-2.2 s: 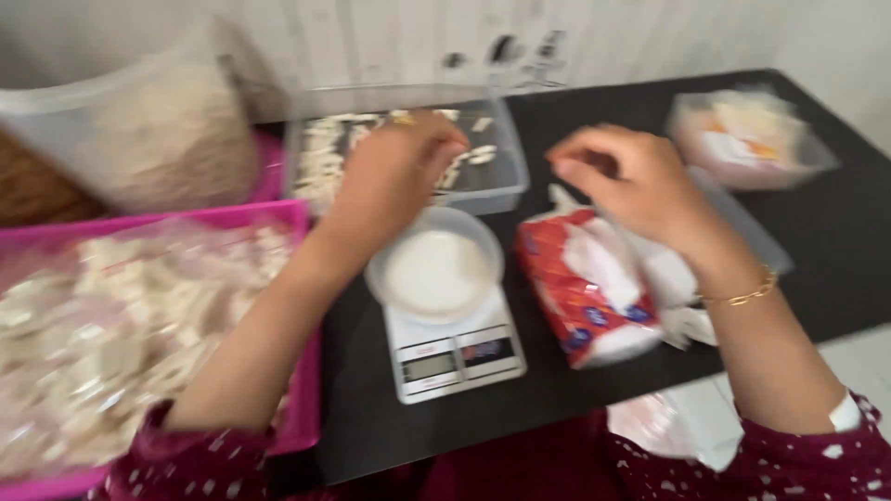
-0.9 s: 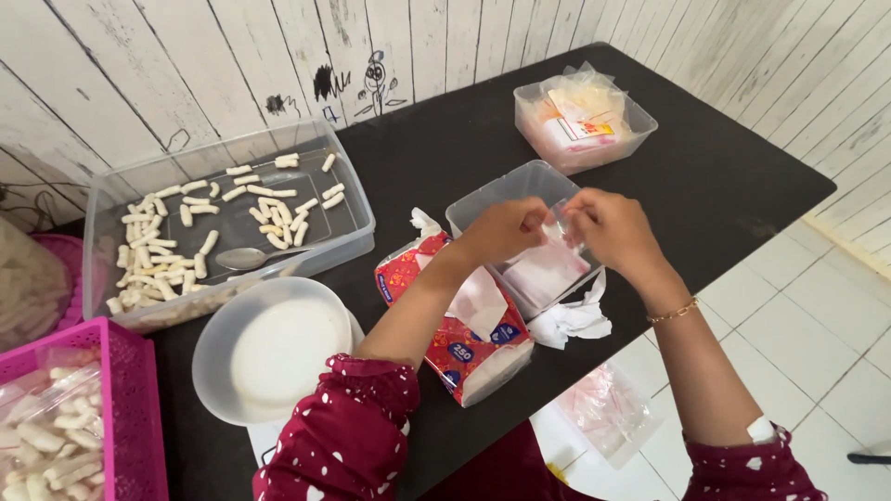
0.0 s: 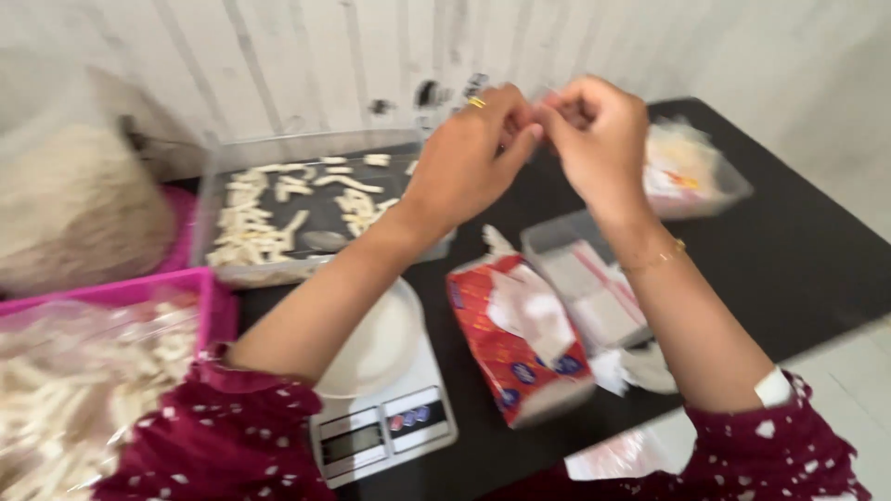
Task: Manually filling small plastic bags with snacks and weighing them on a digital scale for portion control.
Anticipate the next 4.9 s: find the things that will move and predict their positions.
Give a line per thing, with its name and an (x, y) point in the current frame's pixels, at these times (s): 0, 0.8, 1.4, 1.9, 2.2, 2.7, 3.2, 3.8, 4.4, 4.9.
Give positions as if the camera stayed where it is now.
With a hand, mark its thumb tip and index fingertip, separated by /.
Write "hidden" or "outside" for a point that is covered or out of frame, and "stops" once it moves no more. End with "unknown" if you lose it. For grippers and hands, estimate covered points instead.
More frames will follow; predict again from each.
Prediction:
metal spoon: (331, 244) (331, 244) (331, 244) (331, 244) (331, 244) (331, 244) (331, 244) (331, 244) (357, 242) (319, 214)
small clear zip bag: (540, 132) (332, 162) (333, 177) (334, 178) (335, 175) (334, 173) (329, 176) (337, 192) (264, 152) (232, 152)
left hand: (534, 134)/(523, 131) (324, 147)/(334, 143) (331, 165)/(332, 156) (335, 171)/(331, 160) (336, 171)/(334, 163) (327, 174)/(325, 169) (357, 198)/(327, 137) (349, 206)/(337, 176) (298, 147)/(274, 145) (269, 142)/(234, 140)
right hand: (541, 109)/(548, 114) (334, 162)/(339, 148) (334, 170)/(337, 165) (333, 166)/(331, 168) (336, 165)/(334, 163) (342, 167)/(345, 156) (345, 173)/(329, 182) (333, 200)/(334, 194) (388, 240)/(396, 234) (352, 204)/(345, 206)

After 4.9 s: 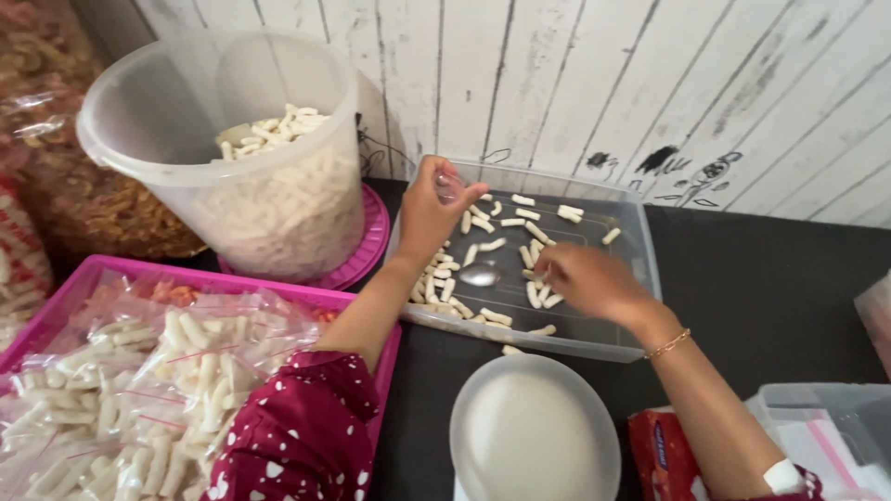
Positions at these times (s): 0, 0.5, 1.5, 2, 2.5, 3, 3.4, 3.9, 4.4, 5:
metal spoon: (511, 277) (468, 291) (550, 221) (534, 225) (528, 230) (556, 194) (566, 252) (526, 293) (577, 236) (556, 199)
small clear zip bag: (448, 188) (450, 188) (495, 227) (492, 226) (492, 225) (486, 218) (482, 214) (480, 213) (498, 240) (494, 219)
left hand: (490, 189)/(453, 175) (494, 191)/(456, 178) (525, 255)/(503, 217) (525, 243)/(502, 217) (521, 247)/(507, 221) (513, 236)/(499, 212) (509, 229)/(491, 208) (509, 229)/(490, 205) (519, 266)/(510, 233) (528, 242)/(509, 211)
right hand: (551, 280)/(540, 276) (493, 290)/(491, 288) (580, 234)/(574, 232) (559, 234)/(551, 231) (552, 240)/(545, 237) (599, 213)/(592, 209) (600, 258)/(592, 256) (555, 286)/(547, 289) (610, 238)/(609, 241) (596, 211)/(586, 208)

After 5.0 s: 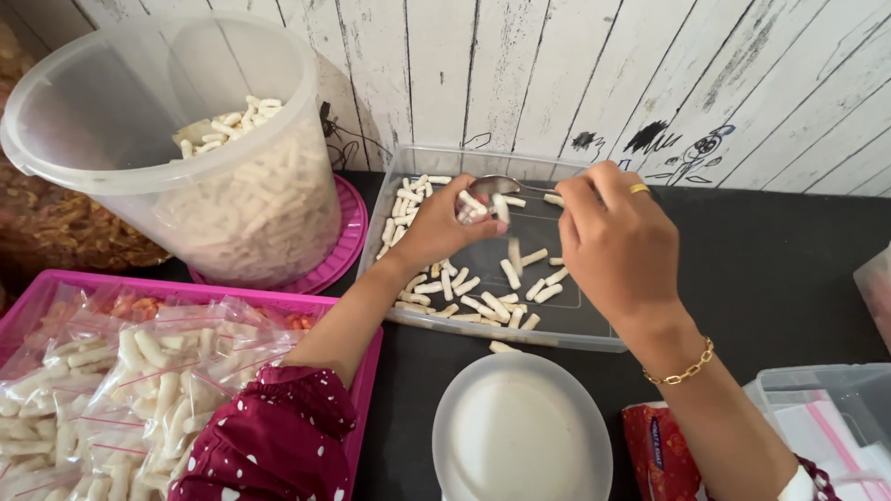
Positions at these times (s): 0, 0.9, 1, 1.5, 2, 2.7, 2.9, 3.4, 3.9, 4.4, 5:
metal spoon: (529, 189) (550, 218) (536, 227) (482, 276) (554, 212) (521, 194) (510, 214) (544, 182) (464, 280) (544, 214) (509, 210)
small clear zip bag: (472, 210) (448, 193) (447, 192) (448, 194) (476, 220) (472, 216) (471, 218) (457, 200) (432, 180) (472, 218) (465, 220)
left hand: (509, 234)/(488, 202) (484, 200)/(461, 182) (482, 197)/(459, 182) (483, 197)/(459, 182) (495, 246)/(484, 211) (506, 235)/(491, 206) (501, 241)/(491, 218) (489, 212)/(474, 190) (465, 188)/(437, 161) (492, 238)/(488, 193) (503, 231)/(498, 183)
right hand: (576, 199)/(565, 196) (587, 219)/(585, 220) (567, 233)/(562, 231) (520, 267)/(515, 267) (591, 218)/(592, 218) (572, 203)/(570, 196) (543, 219)/(540, 218) (595, 195)/(598, 194) (498, 272)/(498, 275) (590, 215)/(594, 221) (558, 211)/(563, 209)

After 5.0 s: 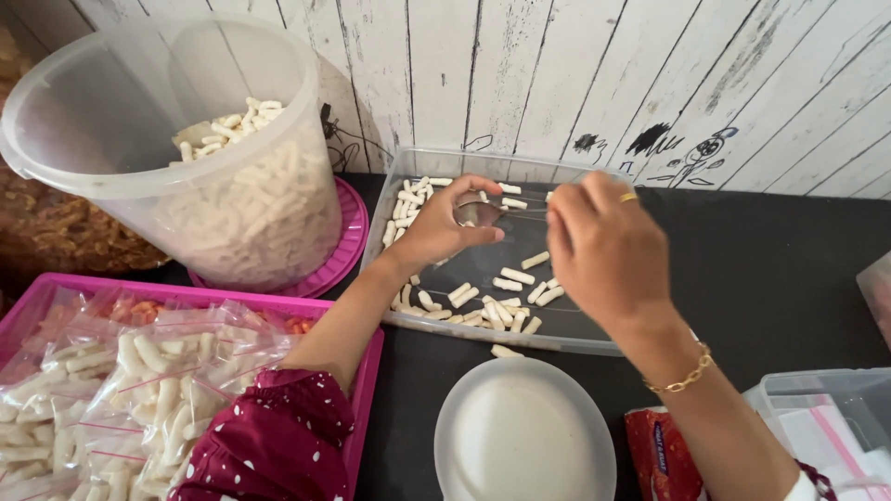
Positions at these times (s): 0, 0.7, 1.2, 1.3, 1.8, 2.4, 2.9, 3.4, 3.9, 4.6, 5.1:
metal spoon: (511, 213) (567, 177) (550, 282) (531, 288) (527, 290) stops
small clear zip bag: (466, 223) (455, 241) (461, 238) (463, 239) (547, 296) (515, 452) (515, 452) (502, 450) (490, 455) outside (48, 456)
left hand: (505, 234)/(499, 185) (482, 211)/(509, 198) (470, 207)/(512, 186) (476, 207)/(519, 177) (556, 253)/(582, 183) (495, 397)/(502, 356) (478, 381)/(481, 355) (481, 389)/(478, 369) (501, 435)/(501, 418) (486, 486)/(483, 455) outside
right hand: (560, 214)/(566, 212) (640, 175)/(633, 190) (592, 277)/(599, 282) (567, 294)/(586, 305) (585, 259)/(580, 250) (554, 391)/(559, 382) (574, 408)/(578, 400) (477, 470)/(507, 388) (517, 450)/(526, 417) (496, 451)/(501, 427) (87, 406)/(108, 385)

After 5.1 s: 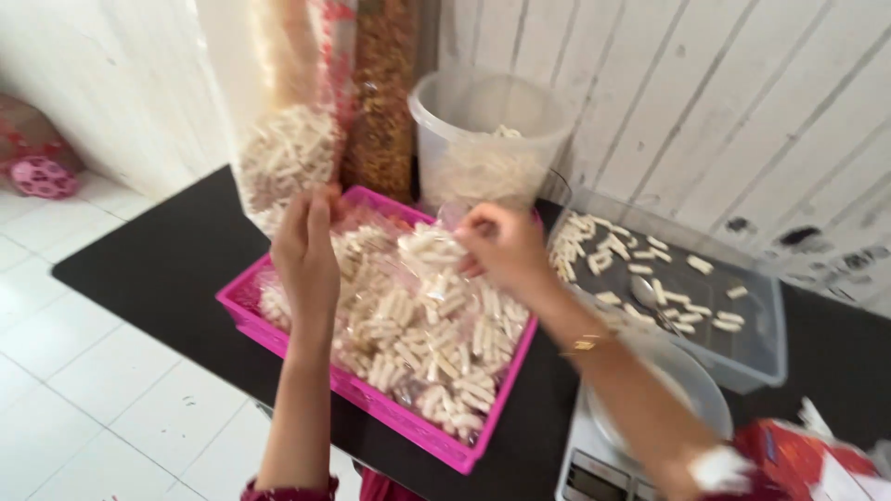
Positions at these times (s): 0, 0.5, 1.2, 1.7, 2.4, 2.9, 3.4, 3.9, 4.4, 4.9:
small clear zip bag: hidden hidden outside outside (882, 320) (712, 260) (694, 270) (707, 258) (702, 259) (698, 276)
left hand: (319, 199)/(334, 192) (331, 243)/(336, 229) outside outside (838, 292)/(832, 250) (729, 245)/(728, 246) (703, 254)/(698, 263) (719, 261)/(693, 263) (698, 261)/(702, 244) (702, 294)/(704, 261)
right hand: (458, 231)/(459, 229) (480, 273)/(486, 248) outside outside outside (714, 253)/(716, 248) (695, 268)/(696, 265) (711, 256)/(714, 254) (722, 275)/(697, 269) (689, 281)/(681, 278)

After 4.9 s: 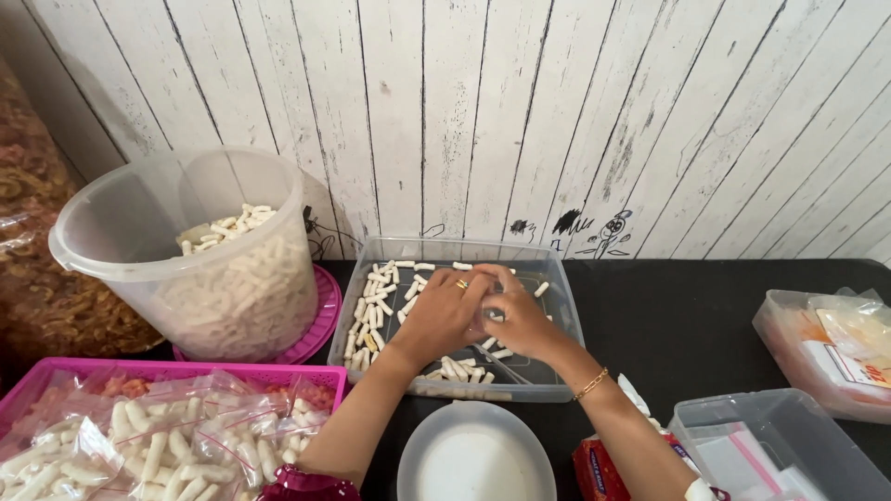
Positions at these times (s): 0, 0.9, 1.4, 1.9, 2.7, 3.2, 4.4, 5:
metal spoon: (496, 362) (468, 315) (445, 325) (421, 336) (460, 294) (433, 267) (452, 333) (460, 267)
small clear zip bag: (486, 308) (370, 266) (355, 269) (366, 271) (377, 273) (405, 291) (390, 279) (411, 295)
left hand: (496, 324)/(484, 293) (403, 263)/(374, 267) (388, 262)/(360, 263) (403, 270)/(373, 263) (411, 280)/(381, 268) (435, 310)/(414, 288) (421, 285)/(398, 272) (439, 314)/(416, 292)
right hand: (478, 319)/(471, 317) (511, 303)/(505, 310) (435, 281)/(427, 278) (444, 310)/(443, 308) (510, 263)/(497, 268) (476, 259)/(461, 258) (483, 299)/(472, 308) (502, 247)/(491, 252)

